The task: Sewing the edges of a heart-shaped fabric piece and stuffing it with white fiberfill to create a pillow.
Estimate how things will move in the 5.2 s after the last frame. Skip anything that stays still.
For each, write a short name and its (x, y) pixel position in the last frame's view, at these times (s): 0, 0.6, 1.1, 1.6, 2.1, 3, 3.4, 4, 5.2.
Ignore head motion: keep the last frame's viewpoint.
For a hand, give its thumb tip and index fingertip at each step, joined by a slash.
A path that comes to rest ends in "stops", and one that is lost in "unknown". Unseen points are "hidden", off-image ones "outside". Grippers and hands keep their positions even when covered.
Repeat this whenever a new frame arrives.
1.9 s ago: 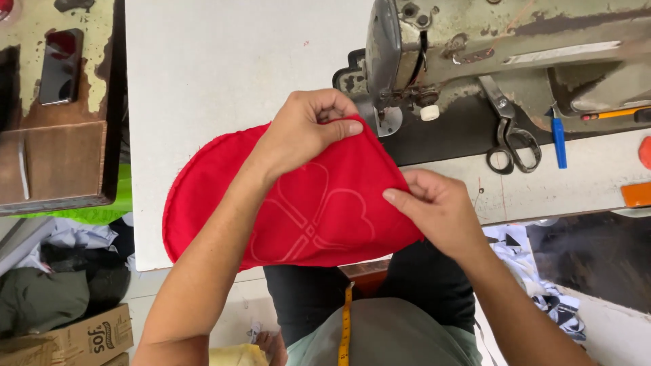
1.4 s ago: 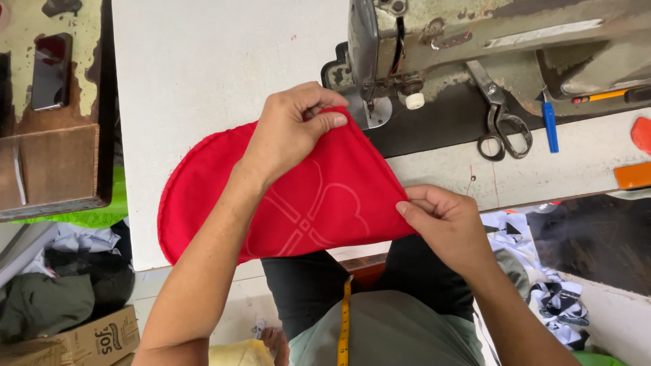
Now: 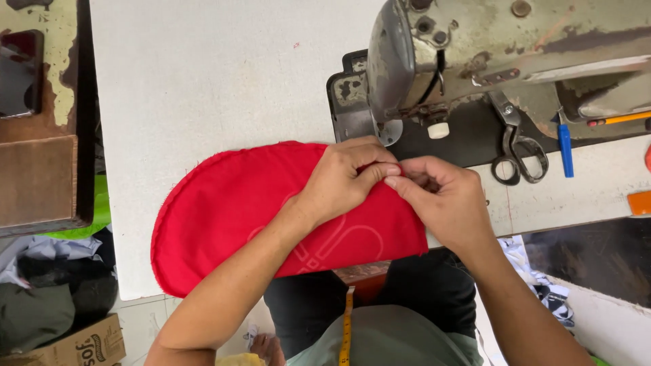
red heart-shaped fabric with clover outline: (290, 216) (288, 213) (288, 214) (288, 214) (292, 211) (301, 207) (296, 210) (290, 213) (280, 192)
left hand: (396, 167)/(398, 167) (393, 175)/(394, 161) (387, 163)/(390, 161) (379, 155)/(379, 153) (381, 152)/(379, 151) (396, 159)/(398, 161) (392, 155)/(392, 157) (379, 154)/(377, 150) (375, 174)/(375, 138)
right hand: (390, 181)/(395, 169) (395, 178)/(398, 172) (396, 177)/(394, 176) (391, 175)/(400, 169) (389, 204)/(387, 185) (393, 185)/(398, 169) (402, 172)/(399, 174) (392, 172)/(398, 171) (380, 183)/(380, 144)

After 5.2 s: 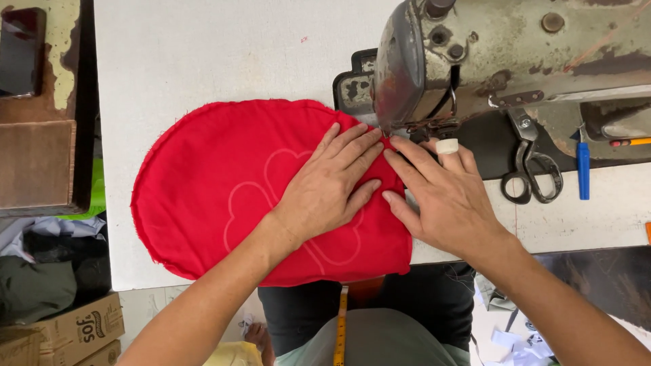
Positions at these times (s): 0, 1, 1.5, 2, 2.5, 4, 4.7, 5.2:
red heart-shaped fabric with clover outline: (280, 195) (279, 200) (278, 201) (277, 203) (279, 208) (279, 180) (277, 162) (275, 162)
left hand: (380, 183)/(383, 144) (386, 187)/(393, 150) (382, 192)/(393, 155) (382, 195)/(393, 157) (389, 226)/(398, 196) (385, 219)/(395, 184) (384, 210)/(393, 171) (379, 215)/(391, 183)
right hand: (386, 193)/(388, 151) (433, 134)/(443, 145) outside/(628, 149) unknown

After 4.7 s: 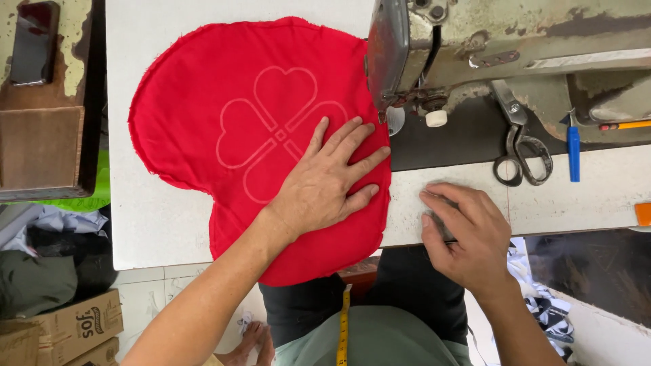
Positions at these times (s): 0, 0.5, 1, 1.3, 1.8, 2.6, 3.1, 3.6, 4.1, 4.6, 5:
red heart-shaped fabric with clover outline: (275, 142) (273, 142) (273, 145) (275, 147) (271, 147) (268, 125) (263, 125) (264, 127) (264, 129) (265, 124) (264, 111)
left hand: (377, 190)/(387, 153) (372, 194)/(384, 163) (370, 183)/(373, 183) (370, 192)/(373, 189) (377, 191)/(380, 176) (374, 183)/(375, 139) (372, 170)/(372, 129) (377, 206)/(371, 205) (371, 204)/(365, 206) (371, 204)/(376, 169) (370, 188)/(380, 153)
right hand: (423, 211)/(419, 196) (427, 216)/(418, 201) (405, 174)/(393, 155) (382, 166)/(382, 167) (387, 192)/(385, 189) (389, 183)/(383, 165) (392, 169)/(385, 152) (409, 185)/(400, 160) (380, 157)/(377, 157) (389, 207)/(380, 192) (389, 188)/(380, 171)

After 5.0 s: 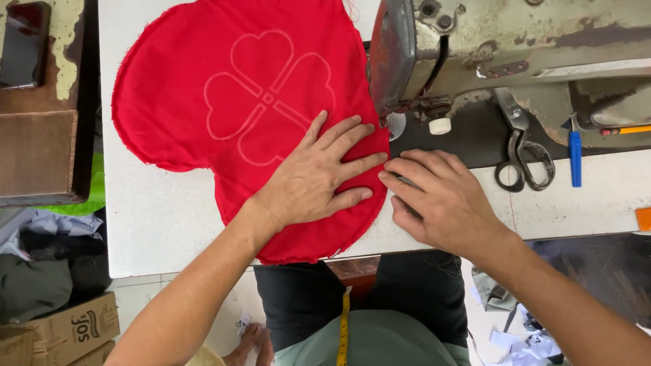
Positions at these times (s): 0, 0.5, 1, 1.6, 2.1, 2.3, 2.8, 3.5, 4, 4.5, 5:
red heart-shaped fabric with clover outline: (264, 117) (259, 112) (253, 113) (250, 105) (237, 113) (235, 113) (239, 113) (240, 126) stops
left hand: (373, 195)/(382, 159) (369, 189)/(378, 152) (359, 214)/(377, 183) (357, 200)/(373, 167) (368, 190)/(379, 156) (366, 199)/(381, 172) (359, 210)/(378, 176) (371, 187)/(381, 155) (370, 195)/(374, 166) (370, 197)/(374, 156) (369, 198)/(376, 161)
right hand: (392, 195)/(383, 178) (402, 168)/(386, 150) (409, 189)/(385, 169) (407, 175)/(383, 160) (411, 156)/(383, 137) (403, 173)/(377, 150) (408, 185)/(383, 170) (420, 157)/(391, 135) (404, 187)/(383, 172) (403, 183)/(383, 168) (401, 184)/(381, 163)

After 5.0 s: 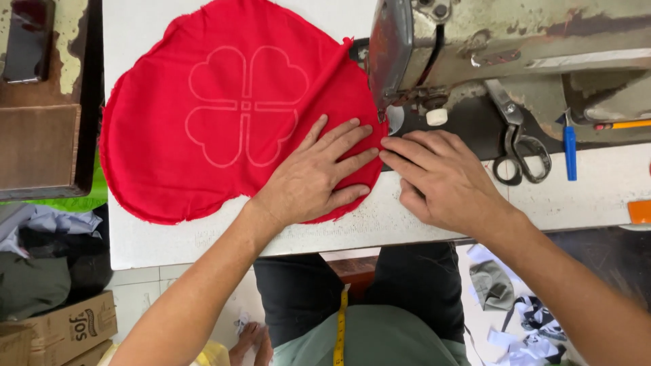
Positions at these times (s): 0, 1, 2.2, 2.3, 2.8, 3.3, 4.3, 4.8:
red heart-shaped fabric with clover outline: (244, 116) (244, 122) (244, 134) (244, 135) (242, 143) (246, 160) (261, 171) (269, 175)
left hand: (371, 189)/(377, 153) (365, 189)/(369, 170) (364, 174)/(371, 148) (361, 179)/(369, 155) (358, 179)/(369, 149) (370, 164)/(372, 130) (368, 174)/(368, 135) (368, 177)/(370, 139)
right hand: (402, 175)/(382, 155) (392, 188)/(377, 164) (393, 178)/(377, 159) (393, 185)/(376, 166) (396, 174)/(381, 157) (405, 146)/(386, 135) (401, 169)/(387, 152) (387, 203)/(372, 176)

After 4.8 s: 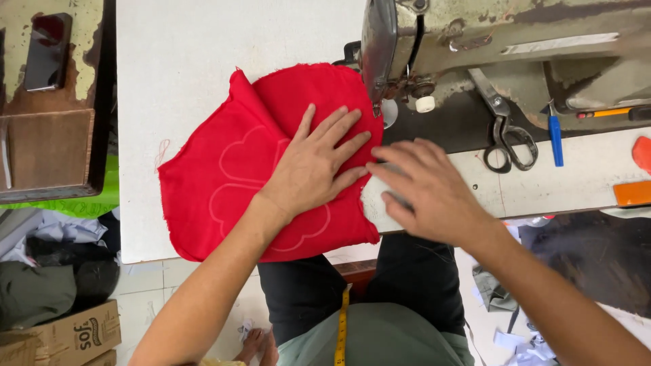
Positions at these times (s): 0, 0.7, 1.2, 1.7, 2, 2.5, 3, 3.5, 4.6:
red heart-shaped fabric with clover outline: (273, 169) (284, 169) (296, 170) (300, 171) (306, 168) (309, 160) (308, 156) (313, 161) (310, 144)
left hand: (366, 169)/(367, 133) (369, 171)/(363, 128) (373, 155)/(358, 115) (369, 175)/(367, 141) (371, 169)/(366, 136) (362, 158)/(356, 132) (339, 146)/(331, 146) (372, 166)/(376, 143) (369, 148)/(369, 123)
right hand: (385, 192)/(369, 168) (393, 183)/(378, 164) (402, 153)/(386, 147) (384, 201)/(376, 176) (387, 191)/(380, 167) (410, 166)/(416, 159) (394, 144)/(391, 129) (401, 155)/(390, 152) (409, 154)/(393, 143)

